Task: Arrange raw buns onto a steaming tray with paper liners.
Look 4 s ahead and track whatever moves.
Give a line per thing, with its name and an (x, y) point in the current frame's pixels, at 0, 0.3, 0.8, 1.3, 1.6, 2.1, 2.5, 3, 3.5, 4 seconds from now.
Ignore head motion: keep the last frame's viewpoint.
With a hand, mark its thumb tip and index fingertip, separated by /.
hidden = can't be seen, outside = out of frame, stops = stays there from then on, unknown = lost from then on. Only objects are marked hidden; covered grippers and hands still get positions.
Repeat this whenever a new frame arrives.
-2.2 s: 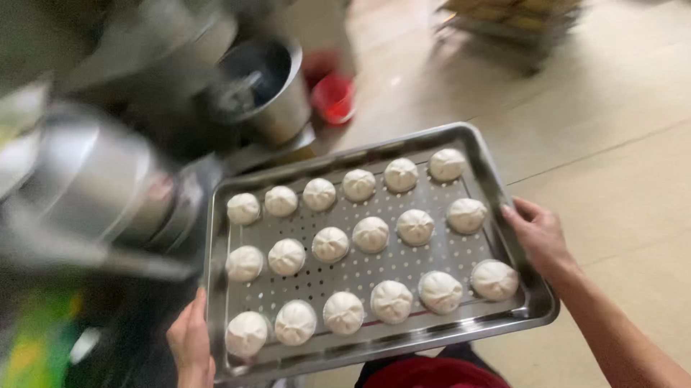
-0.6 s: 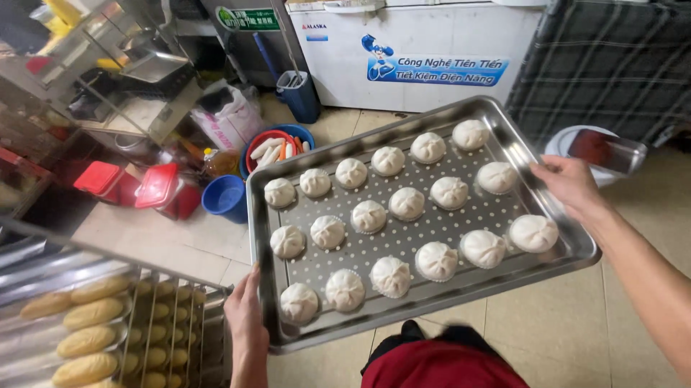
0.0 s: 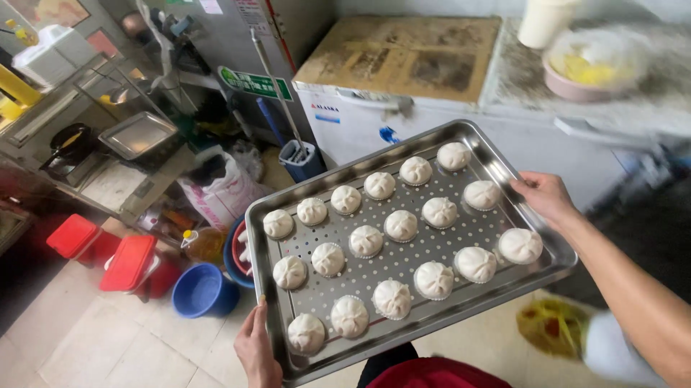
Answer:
steel steaming tray of raw buns: (402, 248) (386, 188) (469, 156) outside outside (359, 296) (385, 189) hidden hidden hidden
left hand: (259, 303)/(261, 302) (258, 241)/(260, 243) (335, 166)/(343, 168) outside outside outside (418, 289)/(417, 280) (526, 331)/(533, 317) outside outside
right hand: (512, 182)/(511, 176) (484, 125)/(485, 122) (641, 118)/(648, 116) outside (359, 347)/(360, 346) (327, 225)/(334, 218) (346, 209)/(341, 208) (427, 316)/(416, 328) outside unknown

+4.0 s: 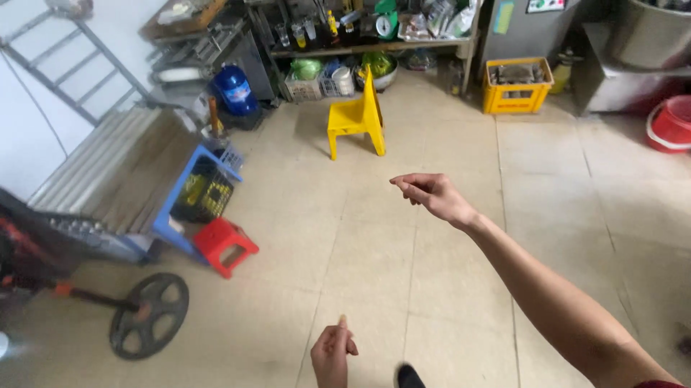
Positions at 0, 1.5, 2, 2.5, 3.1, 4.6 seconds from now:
right hand: (402, 189)/(394, 184) outside outside outside outside outside

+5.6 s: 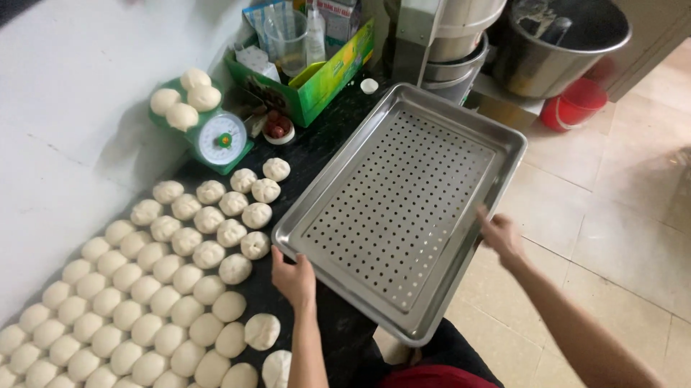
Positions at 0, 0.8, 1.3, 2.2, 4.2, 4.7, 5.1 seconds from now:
empty perforated steel tray: (399, 207) (393, 188) (385, 180) stops
thin stack of white paper liners: (369, 86) (354, 86) (328, 241) (338, 243) hidden hidden hidden
white paper liner: hidden hidden hidden (327, 211) (325, 182) stops
left hand: (299, 252)/(271, 246) (306, 263)/(287, 263) (310, 252)/(321, 240) (323, 251)/(337, 239) unknown
right hand: (481, 212)/(483, 225) (358, 93)/(375, 77) (323, 232)/(326, 233) (337, 212)/(342, 218) (340, 216)/(337, 205) outside outside

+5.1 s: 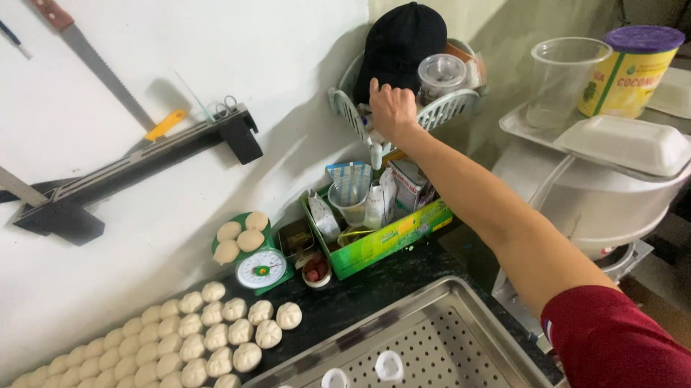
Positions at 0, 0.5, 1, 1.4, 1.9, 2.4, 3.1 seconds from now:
black cap: (402, 48) (429, 25) outside outside (407, 58) (403, 90) hidden
long sleeve of white paper liners: (409, 115) (409, 115) (383, 93) (358, 65) (334, 239) (343, 354) outside
right hand: (382, 107)/(378, 78) outside outside (456, 9)/outside (385, 99)/(374, 81) (358, 252)/(357, 252) outside

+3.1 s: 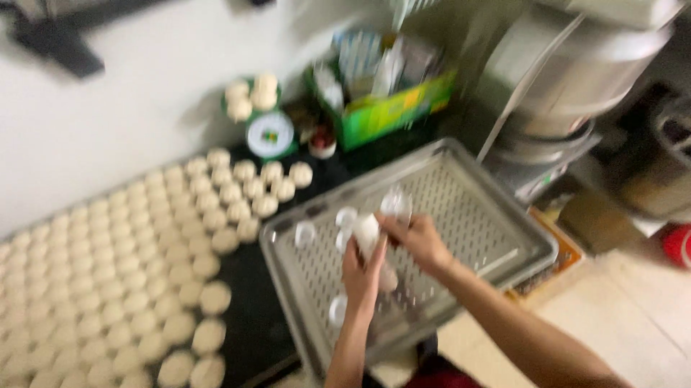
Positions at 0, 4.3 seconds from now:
long sleeve of white paper liners: (373, 248) (394, 240)
left hand: (380, 246)/(364, 230) (402, 238)/(391, 224)
right hand: (384, 222)/(377, 227) outside

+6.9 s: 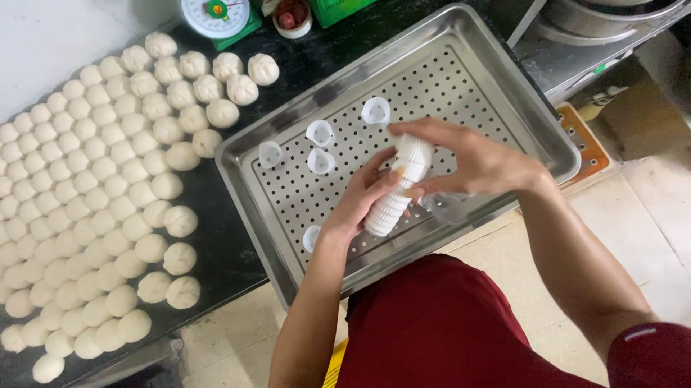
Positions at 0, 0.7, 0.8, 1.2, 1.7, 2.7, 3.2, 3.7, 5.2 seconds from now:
long sleeve of white paper liners: (397, 189) (377, 22) outside outside outside outside outside hidden hidden
short stack of white paper liners: hidden (482, 141) (486, 157) (472, 172) (432, 127) (303, 184) (331, 174) (400, 179) (391, 190)
white paper liner: hidden hidden hidden hidden hidden hidden hidden (414, 174) (379, 155)
left hand: (396, 175)/(400, 151) outside outside (395, 20)/outside (409, 89)/(422, 102) (282, 176)/(303, 169) (308, 157)/(339, 157) (393, 158)/(411, 173) (385, 175)/(398, 179)
right hand: (421, 195)/(397, 135) (485, 141)/(471, 124) (488, 153)/(475, 137) (474, 170)/(472, 157) (440, 127)/(441, 117) outside (346, 104)/(357, 107) (417, 171)/(419, 163) (411, 177)/(410, 171)

